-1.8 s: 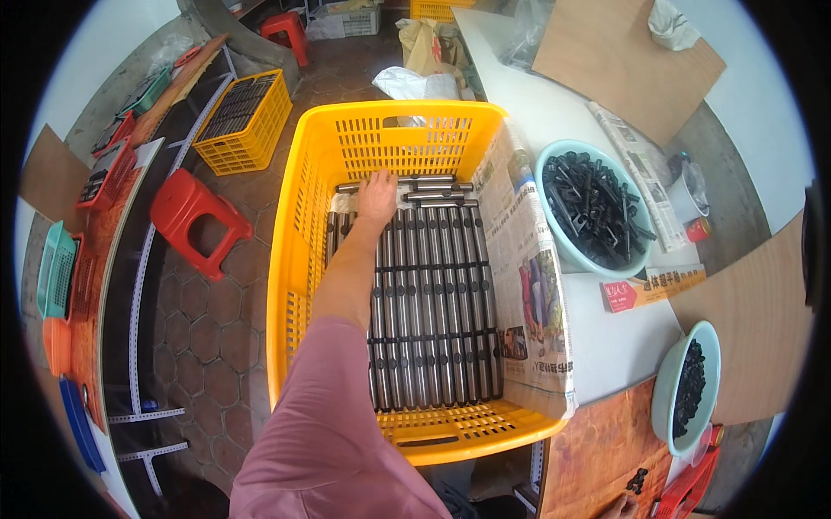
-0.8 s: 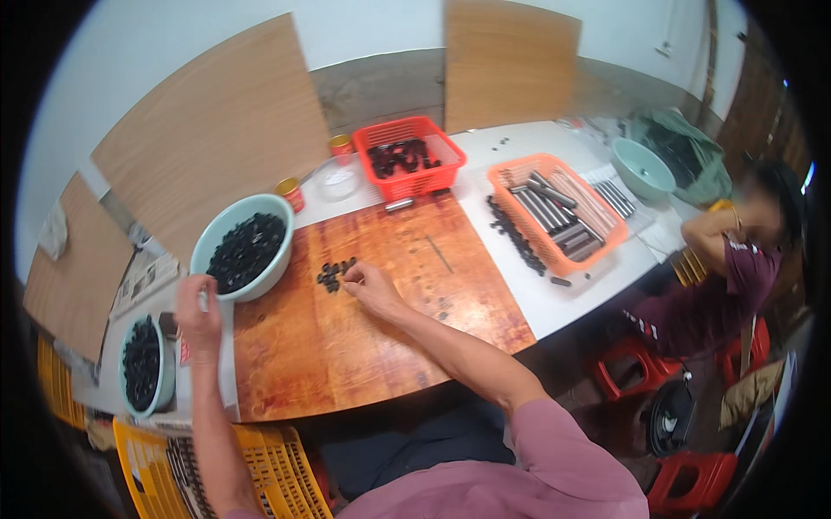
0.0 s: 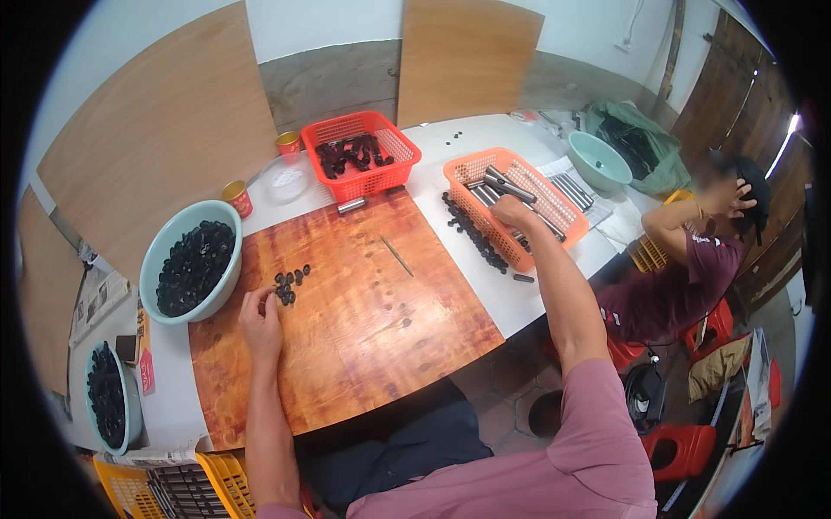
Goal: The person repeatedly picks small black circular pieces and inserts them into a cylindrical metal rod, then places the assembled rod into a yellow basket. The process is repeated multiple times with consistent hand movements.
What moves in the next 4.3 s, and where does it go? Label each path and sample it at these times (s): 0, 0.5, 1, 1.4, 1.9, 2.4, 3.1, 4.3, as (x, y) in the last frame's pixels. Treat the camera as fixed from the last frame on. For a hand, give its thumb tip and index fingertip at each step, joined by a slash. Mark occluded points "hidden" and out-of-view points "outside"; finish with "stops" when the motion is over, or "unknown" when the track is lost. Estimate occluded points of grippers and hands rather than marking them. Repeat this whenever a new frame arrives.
steel cylindrical rod with oval hole: (515, 191) (508, 190) (476, 159) (304, 286) (285, 312) (284, 312) (271, 311) (266, 312)
left hand: (271, 296)/(272, 290) (270, 299)/(271, 295) (275, 296)/(275, 288) (285, 295)/(291, 276) (273, 299)/(287, 290) (275, 302)/(283, 287) (259, 300)/(265, 285) (254, 301)/(259, 287)
right hand: (490, 212)/(494, 220) (487, 203)/(484, 213) (482, 180)/(484, 179) (332, 290)/(330, 276) (323, 318)/(325, 317) (323, 315)/(325, 317) (312, 282)/(308, 275) (314, 297)/(313, 286)

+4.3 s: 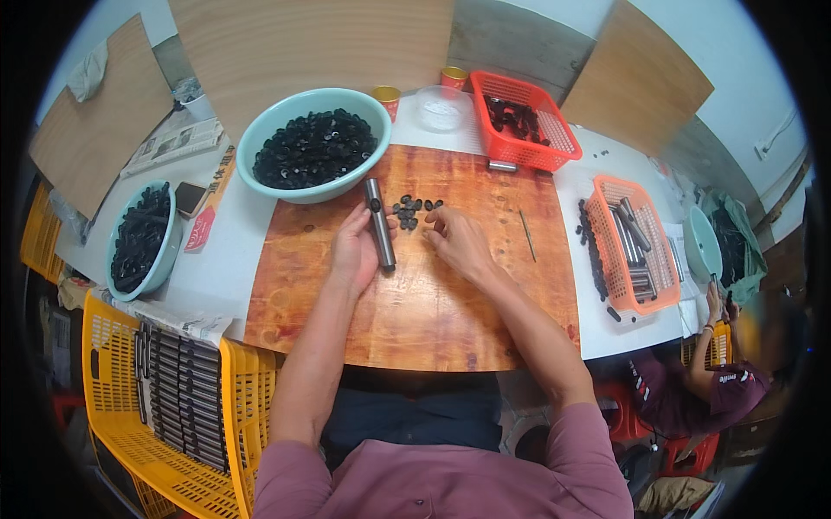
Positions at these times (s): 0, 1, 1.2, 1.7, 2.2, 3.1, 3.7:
steel cylindrical rod with oval hole: (380, 226) (396, 232) (399, 235) (403, 237) (414, 243) stops
thin metal pick tool: (527, 235) (527, 235) (527, 235) (527, 235) (520, 225) (455, 222) (454, 221)
left hand: (368, 209)/(379, 198) (386, 216)/(398, 206) (390, 218)/(404, 209) (393, 219)/(409, 209) (408, 223)/(420, 213) stops
right hand: (431, 234)/(435, 222) (442, 244)/(443, 233) (438, 245)/(441, 233) (467, 226)/(470, 220) (530, 232)/(534, 231) (456, 222)/(451, 215) (456, 218)/(451, 216)

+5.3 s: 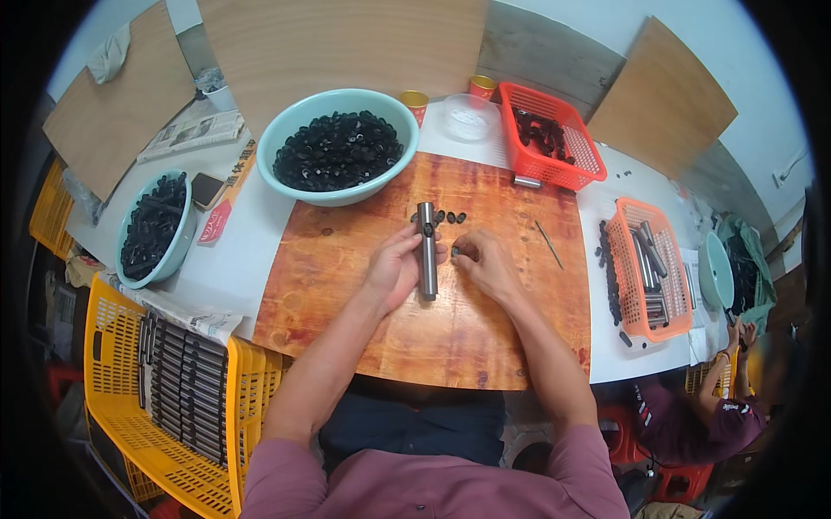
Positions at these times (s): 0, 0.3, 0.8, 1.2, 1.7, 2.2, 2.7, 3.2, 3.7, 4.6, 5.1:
steel cylindrical rod with oval hole: (427, 250) (437, 259) (444, 266) (435, 275) (440, 282) (446, 277) (451, 259) (445, 270) (444, 269) (451, 278) (445, 282)
small black oval piece: (454, 252) (467, 236) (451, 246) hidden hidden hidden hidden hidden hidden hidden hidden
left hand: (418, 235)/(432, 222) (431, 242)/(444, 229) (442, 248)/(453, 231) (440, 246)/(455, 245) (449, 252)/(461, 265) (457, 259)/(464, 273) (452, 267)/(452, 272) (442, 283)/(441, 265) (441, 283)/(447, 260) (448, 289)/(450, 271) (449, 293)/(446, 274)
right hand: (456, 259)/(461, 244) (466, 251)/(469, 232) (456, 257)/(458, 241) (460, 252)/(472, 224) (464, 243)/(465, 222) (472, 243)/(476, 218) (474, 242)/(472, 223) (465, 257)/(462, 247) (468, 264)/(461, 256) (448, 226)/(456, 228) (458, 230)/(462, 230)

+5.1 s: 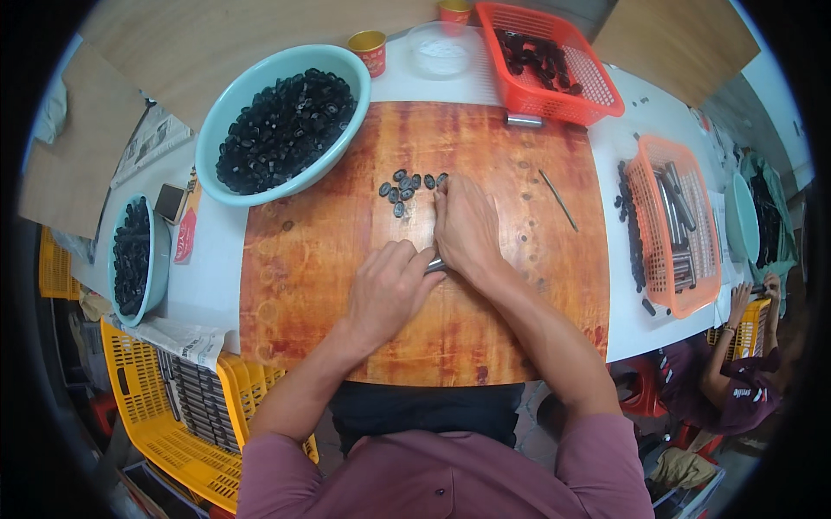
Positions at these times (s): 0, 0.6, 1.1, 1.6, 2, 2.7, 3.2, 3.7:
steel cylindrical rod with oval hole: (431, 265) (444, 262) (301, 284) (139, 406) (176, 395) (179, 381) stops
left hand: (437, 277)/(430, 255) (449, 276)/(430, 263) (306, 312)/(292, 269) (145, 407)/(138, 403) (175, 401)/(174, 398) (180, 391)/(178, 385) stops
right hand: (442, 194)/(448, 193) (450, 191)/(454, 189) (484, 152)/(480, 160) (497, 150)/(496, 159) (522, 145)/(523, 148) (485, 171)/(488, 156) (446, 190)/(454, 180) (435, 207)/(446, 200)

